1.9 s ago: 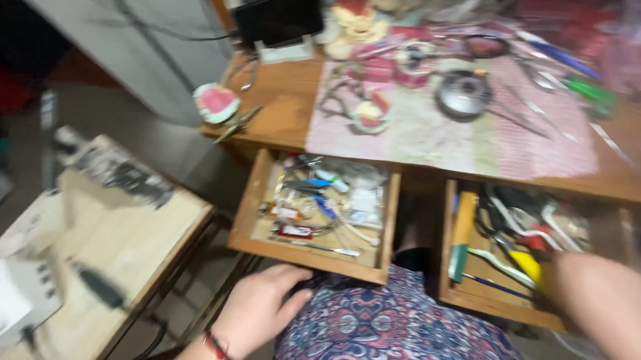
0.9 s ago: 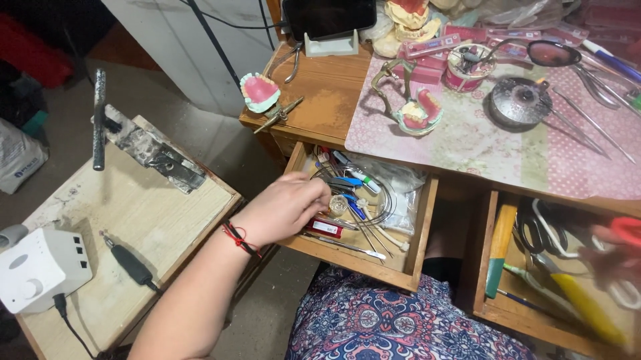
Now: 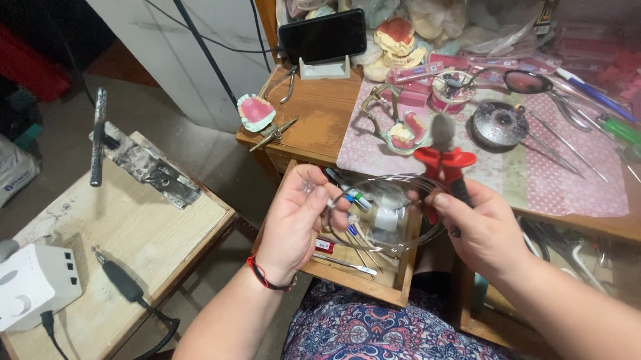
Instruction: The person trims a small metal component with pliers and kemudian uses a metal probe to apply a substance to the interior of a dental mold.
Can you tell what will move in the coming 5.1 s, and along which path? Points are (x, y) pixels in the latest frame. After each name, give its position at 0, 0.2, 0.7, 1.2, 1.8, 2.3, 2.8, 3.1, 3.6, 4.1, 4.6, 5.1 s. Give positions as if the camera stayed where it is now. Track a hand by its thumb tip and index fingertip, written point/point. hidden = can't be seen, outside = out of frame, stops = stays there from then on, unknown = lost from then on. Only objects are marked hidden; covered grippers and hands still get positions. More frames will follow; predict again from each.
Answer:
red-handled wire cutters: (445, 162) (473, 146) (437, 166) (453, 162) (419, 239) (414, 238) (411, 236) (410, 236) (403, 257) (449, 264) (560, 270) (601, 249)
coil of steel wire: (389, 212) (402, 201) (414, 212) (393, 232) (363, 212) (354, 206) (354, 206) (355, 207) (383, 208) (358, 211) (361, 215) (377, 201)
wooden drawer with lighters and small tools: (343, 232) (343, 232) (343, 232) (343, 232) (343, 232) (343, 232) (343, 232) (343, 232) (343, 232) (343, 232) (343, 232) (353, 198)
wooden drawer with scissors and large tools: (551, 285) (551, 285) (551, 285) (551, 285) (551, 285) (551, 285) (551, 285) (551, 285) (551, 285) (551, 285) (551, 285) (553, 248)
left hand: (325, 188)/(322, 185) (333, 201)/(331, 196) (393, 189)/(392, 181) (361, 199)/(369, 205) (367, 232)/(372, 209) (374, 238)/(389, 218) (374, 233)/(389, 215) (373, 235)/(388, 216) (385, 239)/(376, 252) (355, 252)/(351, 259) (362, 269)/(353, 268) (357, 208)/(352, 210)
right hand: (437, 199)/(424, 184) (458, 188)/(446, 174) (432, 201)/(418, 181) (448, 196)/(438, 172) (447, 275)/(408, 253) (444, 272)/(405, 253) (445, 268)/(412, 259) (444, 268)/(423, 247) (419, 264)/(411, 242) (476, 294)/(457, 254) (551, 314)/(587, 278) (559, 292)/(628, 242)

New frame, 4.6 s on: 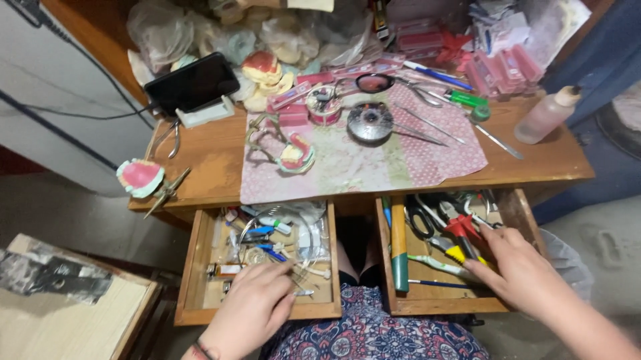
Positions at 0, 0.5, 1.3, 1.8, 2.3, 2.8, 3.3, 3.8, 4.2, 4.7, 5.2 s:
red-handled wire cutters: (462, 227) (478, 201) hidden hidden hidden hidden hidden hidden hidden hidden hidden
coil of steel wire: (277, 243) (289, 224) hidden hidden hidden hidden hidden hidden hidden hidden hidden
wooden drawer with lighters and small tools: (260, 260) (262, 231) hidden hidden hidden hidden hidden hidden hidden hidden hidden
wooden drawer with scissors and large tools: (459, 250) (441, 214) hidden hidden hidden hidden hidden hidden hidden hidden hidden
silver bending pliers: (423, 92) (423, 92) (412, 85) (437, 52) (403, 152) (340, 190) (350, 176) (346, 183) (331, 212) (334, 212) (341, 214)
short piece of wire: hidden hidden hidden hidden hidden hidden (329, 199) (319, 193) (307, 196) (310, 198) (320, 201)
left hand: (293, 296)/(285, 299) (269, 239)/(268, 241) (246, 204)/(246, 214) (242, 207)/(241, 216) (309, 198)/(313, 191) (301, 210)/(312, 206) (298, 191)/(299, 191) (314, 194)/(308, 195) (299, 193)/(291, 191) (302, 194)/(295, 194) (313, 199)/(312, 194)
right hand: (467, 268)/(483, 225) (464, 247)/(490, 189) (418, 96)/(428, 101) (435, 66)/(431, 71) (401, 178)/(402, 192) (326, 216)/(330, 218) (334, 196)/(340, 201) (330, 207)/(329, 200) (332, 221)/(312, 214) (332, 217)/(319, 220) (342, 214)/(331, 225)

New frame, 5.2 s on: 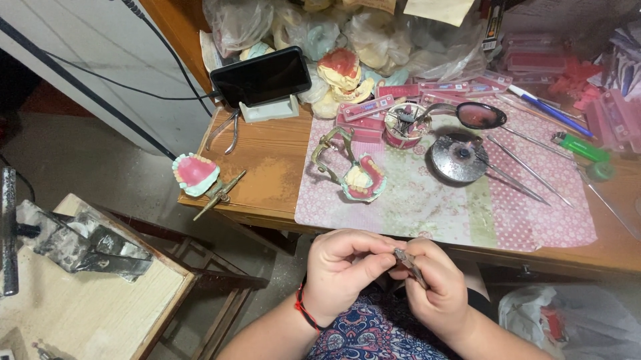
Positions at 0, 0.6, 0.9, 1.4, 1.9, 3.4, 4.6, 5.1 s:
silver bending pliers: (413, 269) (406, 273) (408, 272) (410, 281) (414, 245) (397, 254) (401, 263) (397, 269)
short piece of wire: (395, 253) (393, 264) (395, 264) (393, 271) hidden (378, 237) (383, 240) (377, 247)
left hand: (393, 259)/(392, 253) (392, 268)/(390, 266) (394, 269)/(391, 266) (395, 279)/(388, 275) (384, 263)/(384, 260) (375, 238)/(372, 236) (382, 244)/(388, 239) (376, 251)/(379, 248)
right hand: (412, 268)/(397, 277) (396, 266)/(392, 274) (399, 267)/(395, 278) (403, 278)/(398, 297) (394, 272)/(386, 266) (398, 279)/(372, 264) (401, 280)/(391, 291) (393, 284)/(390, 301)

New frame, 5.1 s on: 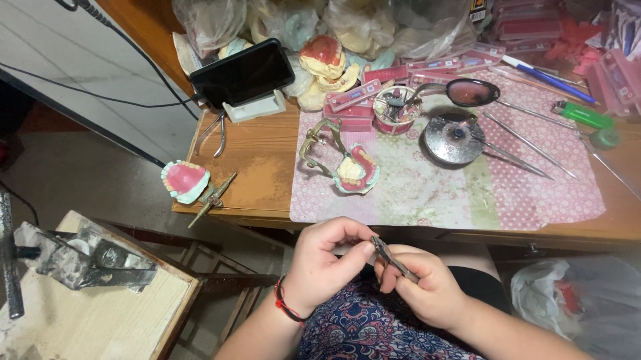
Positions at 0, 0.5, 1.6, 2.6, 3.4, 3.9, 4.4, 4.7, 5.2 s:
red-handled wire cutters: hidden hidden hidden hidden hidden hidden (554, 256) (546, 257) (554, 314)
wooden drawer with scissors and large tools: hidden hidden hidden hidden hidden (477, 234) (554, 305) (564, 305) (564, 305)
silver bending pliers: (394, 260) (389, 255) (488, 192) (496, 196) stops
short piece of wire: (372, 240) (367, 235) (371, 234) (400, 232) (421, 269) (434, 290) hidden hidden hidden
left hand: (370, 245)/(373, 241) (363, 240)/(359, 245) (361, 234)/(366, 231) (370, 225)/(376, 224) (426, 260)/(422, 262) (430, 289)/(416, 301) (444, 300)/(431, 316) (480, 308)/(463, 325) (523, 305)/(506, 310)
right hand: (392, 276)/(390, 294) (391, 273)/(380, 285) (485, 196)/(502, 200) (406, 241)/(407, 241) (436, 265)/(426, 245) (534, 260)/(533, 243) (568, 341)/(581, 349) (547, 286)/(568, 277) outside/(522, 321)

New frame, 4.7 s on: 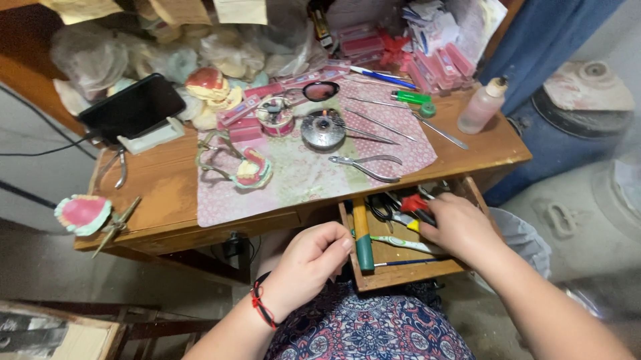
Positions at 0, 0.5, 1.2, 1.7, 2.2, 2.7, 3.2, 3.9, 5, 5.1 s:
red-handled wire cutters: (415, 205) (412, 236) (393, 225) (395, 225) (396, 227) (402, 214) (408, 217) hidden hidden hidden
wooden drawer with scissors and large tools: (416, 232) (416, 232) (416, 232) (416, 232) (416, 232) (416, 232) (416, 232) (393, 189) (358, 181) (358, 181)
silver bending pliers: (364, 165) (364, 165) (364, 165) (364, 165) (364, 165) (364, 165) (364, 165) (364, 165) (314, 223) (311, 224)
short piece of wire: hidden hidden (360, 206) (363, 207) (364, 208) hidden hidden (300, 218) (291, 216) (289, 217)
left hand: (350, 240)/(341, 258) (364, 221)/(360, 232) (354, 203)/(351, 214) (357, 211)/(352, 215) (357, 211)/(353, 215) (369, 202)/(366, 208) (353, 213)/(350, 223) (296, 221)/(296, 231) (276, 210)/(278, 219) (274, 211)/(275, 221)
right hand: (423, 228)/(436, 218) (431, 274)/(400, 253) (413, 259)/(397, 257) (413, 259)/(396, 251) (416, 258)/(398, 228) (405, 240)/(390, 212) (411, 240)/(415, 218) (404, 197)/(411, 185) (315, 228)/(294, 227) (312, 227)/(294, 228)

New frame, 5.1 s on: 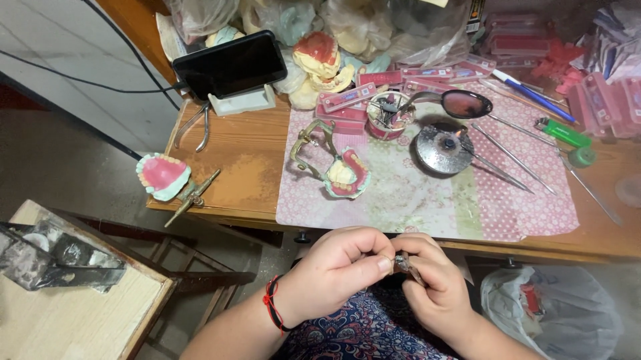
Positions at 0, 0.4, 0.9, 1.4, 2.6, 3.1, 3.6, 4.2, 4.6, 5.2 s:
silver bending pliers: (411, 269) (409, 270) (414, 273) (421, 271) (417, 268) (416, 266) (413, 264) (414, 264) (420, 268) (423, 283)
short piece of wire: (395, 262) (394, 265) (401, 269) (405, 261) hidden hidden hidden (394, 244) (394, 248) (407, 263)
left hand: (390, 261)/(386, 271) (390, 267)/(383, 276) (397, 271)/(391, 279) (387, 271)/(401, 267) (400, 257)/(393, 266) (401, 256)/(392, 258) (390, 246)/(389, 247) (388, 245)/(392, 246) (390, 247)/(394, 251) (401, 263)/(403, 267)
right hand: (410, 273)/(390, 268) (408, 270)/(395, 271) (405, 267)/(399, 275) (417, 263)/(402, 268) (410, 263)/(406, 273) (409, 261)/(406, 270) (415, 261)/(409, 270) (422, 271)/(401, 272) (415, 276)/(421, 300) (420, 308)/(442, 320)

